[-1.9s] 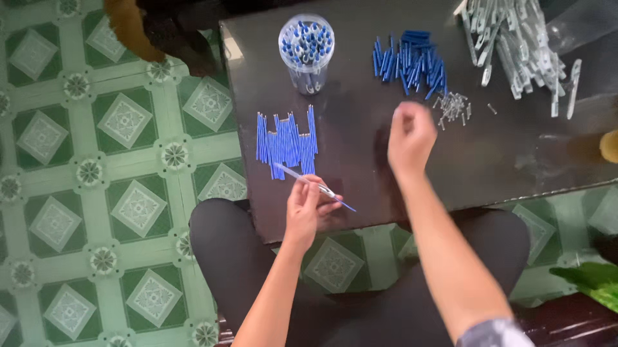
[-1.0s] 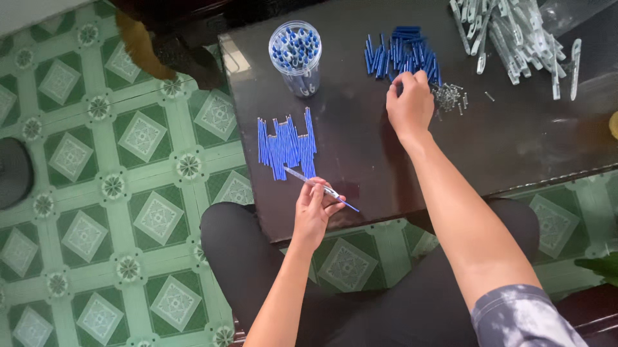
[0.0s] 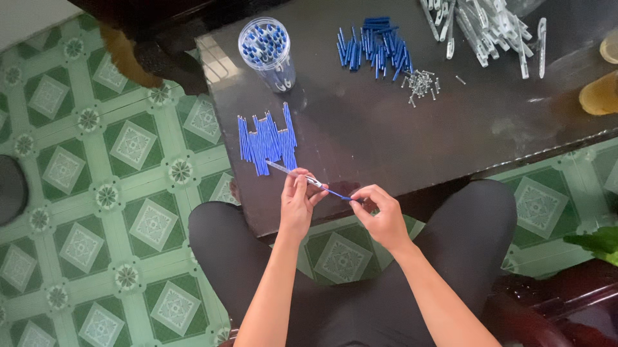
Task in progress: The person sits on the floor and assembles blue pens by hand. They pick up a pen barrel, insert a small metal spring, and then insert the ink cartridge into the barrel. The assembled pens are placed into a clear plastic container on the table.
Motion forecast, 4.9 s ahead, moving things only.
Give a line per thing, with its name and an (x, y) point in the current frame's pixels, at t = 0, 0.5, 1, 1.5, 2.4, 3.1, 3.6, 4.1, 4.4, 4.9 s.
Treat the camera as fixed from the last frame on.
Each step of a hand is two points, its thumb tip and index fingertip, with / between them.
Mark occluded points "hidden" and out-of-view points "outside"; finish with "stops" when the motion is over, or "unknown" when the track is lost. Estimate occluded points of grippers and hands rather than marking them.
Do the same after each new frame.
clear pen barrel with blue refill: (295, 173) (296, 175) (298, 175) (312, 180) (217, 37) hidden hidden hidden hidden hidden
clear pen barrel: hidden hidden hidden hidden hidden hidden (372, 124) (342, 150) (325, 165) (299, 188)
blue ink cartridge: hidden hidden hidden hidden hidden hidden hidden hidden (290, 123) (344, 190)
left hand: (301, 175)/(306, 172) (301, 175)/(307, 172) (302, 176)/(308, 172) (322, 183)/(327, 180) (221, 39)/(212, 39) (298, 131)/(296, 129) (312, 170)/(315, 159) (262, 177)/(280, 176) (262, 177)/(278, 175) (302, 183)/(300, 167)
right hand: (353, 202)/(351, 199) (352, 201)/(349, 200) (352, 200)/(349, 199) (341, 203)/(343, 199) (365, 185)/(352, 195) (481, 52)/(484, 49) (381, 142)/(384, 143) (285, 126)/(290, 126) (288, 125)/(291, 124) (344, 184)/(342, 183)

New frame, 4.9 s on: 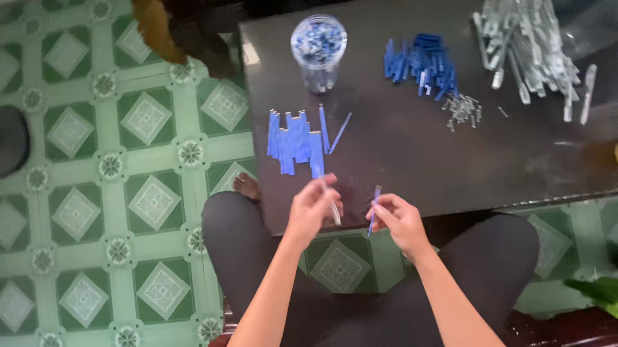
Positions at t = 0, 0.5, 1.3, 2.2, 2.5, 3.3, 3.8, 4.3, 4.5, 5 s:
clear pen barrel: (330, 200) (354, 202) (350, 206) (354, 208) (346, 202) (334, 181) (325, 188) (335, 197) (332, 200) (324, 198)
blue ink cartridge: (374, 211) (365, 199) (362, 202) (367, 203) (372, 206) (352, 220) (353, 212) (350, 208) (356, 212) (354, 211)
small metal spring: hidden hidden (403, 180) (378, 197) (382, 193) hidden hidden hidden hidden hidden
left hand: (335, 196)/(335, 180) (363, 207)/(361, 204) (358, 209)/(357, 206) (363, 211)/(363, 208) (357, 203)/(354, 199) (342, 178)/(342, 169) (335, 193)/(333, 190) (356, 209)/(347, 201) (351, 208)/(342, 201) (343, 204)/(333, 198)
right hand: (375, 205)/(372, 203) (441, 157)/(438, 160) (408, 184)/(406, 178) (367, 207)/(365, 202) (369, 209)/(367, 204) (356, 228)/(351, 223) (361, 215)/(362, 210) (365, 210)/(368, 208) (379, 199)/(371, 203) (429, 110)/(434, 113)

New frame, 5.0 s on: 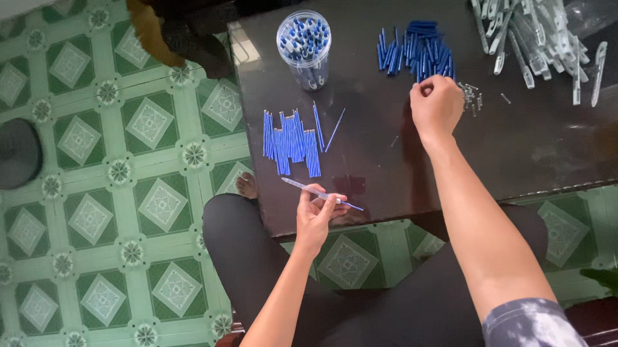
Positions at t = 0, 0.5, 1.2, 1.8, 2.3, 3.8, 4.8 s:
clear pen barrel: (312, 191) (297, 184) (299, 185) (331, 192) (334, 190) (311, 50) hidden
blue ink cartridge: (343, 202) (330, 194) (325, 194) hidden hidden hidden hidden
dark blue pen plunger: hidden (364, 198) (356, 204) (359, 210) hidden hidden hidden
left hand: (331, 196)/(321, 191) (317, 188)/(307, 184) (321, 190)/(311, 185) (354, 204)/(350, 198) (339, 194)/(352, 190) (308, 52)/(309, 47) (348, 179)/(350, 179)
right hand: (418, 89)/(423, 92) (373, 211)/(373, 199) (366, 213)/(364, 205) (357, 213)/(362, 210) (361, 208)/(364, 204) (367, 201)/(364, 199) (518, 125)/(526, 126)

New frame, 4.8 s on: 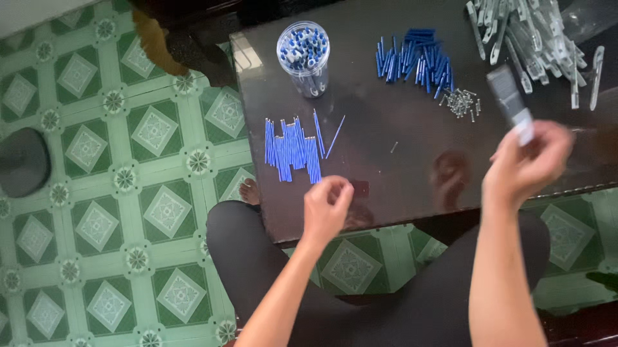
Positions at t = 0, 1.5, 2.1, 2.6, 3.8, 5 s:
clear pen barrel: (512, 104) (391, 160) (385, 175) (369, 187) (366, 188) (314, 201)
blue ink cartridge: (335, 137) (352, 206) (351, 205) (349, 206) (335, 214) hidden
small metal spring: (394, 147) (377, 179) (363, 192) hidden hidden hidden
left hand: (347, 186)/(350, 185) (347, 214)/(349, 213) (344, 214)/(346, 213) (347, 214)/(349, 208) (345, 207)/(341, 204) (307, 198)/(305, 192)
right hand: (517, 129)/(525, 130) (380, 176)/(379, 174) (367, 188)/(364, 180) (359, 195)/(356, 184) (366, 190)/(360, 187) (428, 107)/(431, 115)

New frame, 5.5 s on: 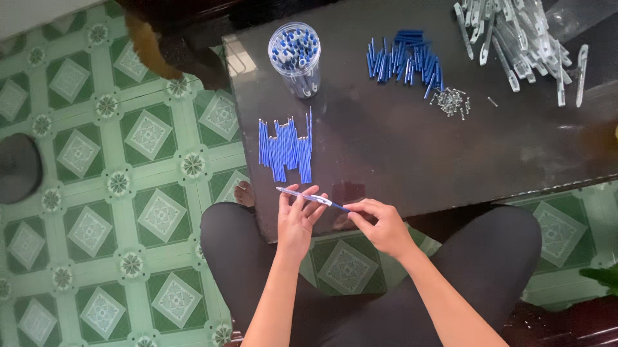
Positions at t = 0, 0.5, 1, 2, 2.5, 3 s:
clear pen barrel: (304, 197) (313, 197) (327, 200) (321, 201) (325, 185) (276, 40)
left hand: (299, 196)/(295, 187) (311, 197)/(307, 185) (328, 205)/(332, 184) (317, 200)/(313, 192) (328, 194)/(328, 176) (285, 40)/(278, 39)
right hand: (351, 216)/(344, 211) (349, 218)/(342, 213) (347, 215)/(343, 208) (353, 207)/(349, 203) (342, 212)/(341, 205) (366, 194)/(360, 196)

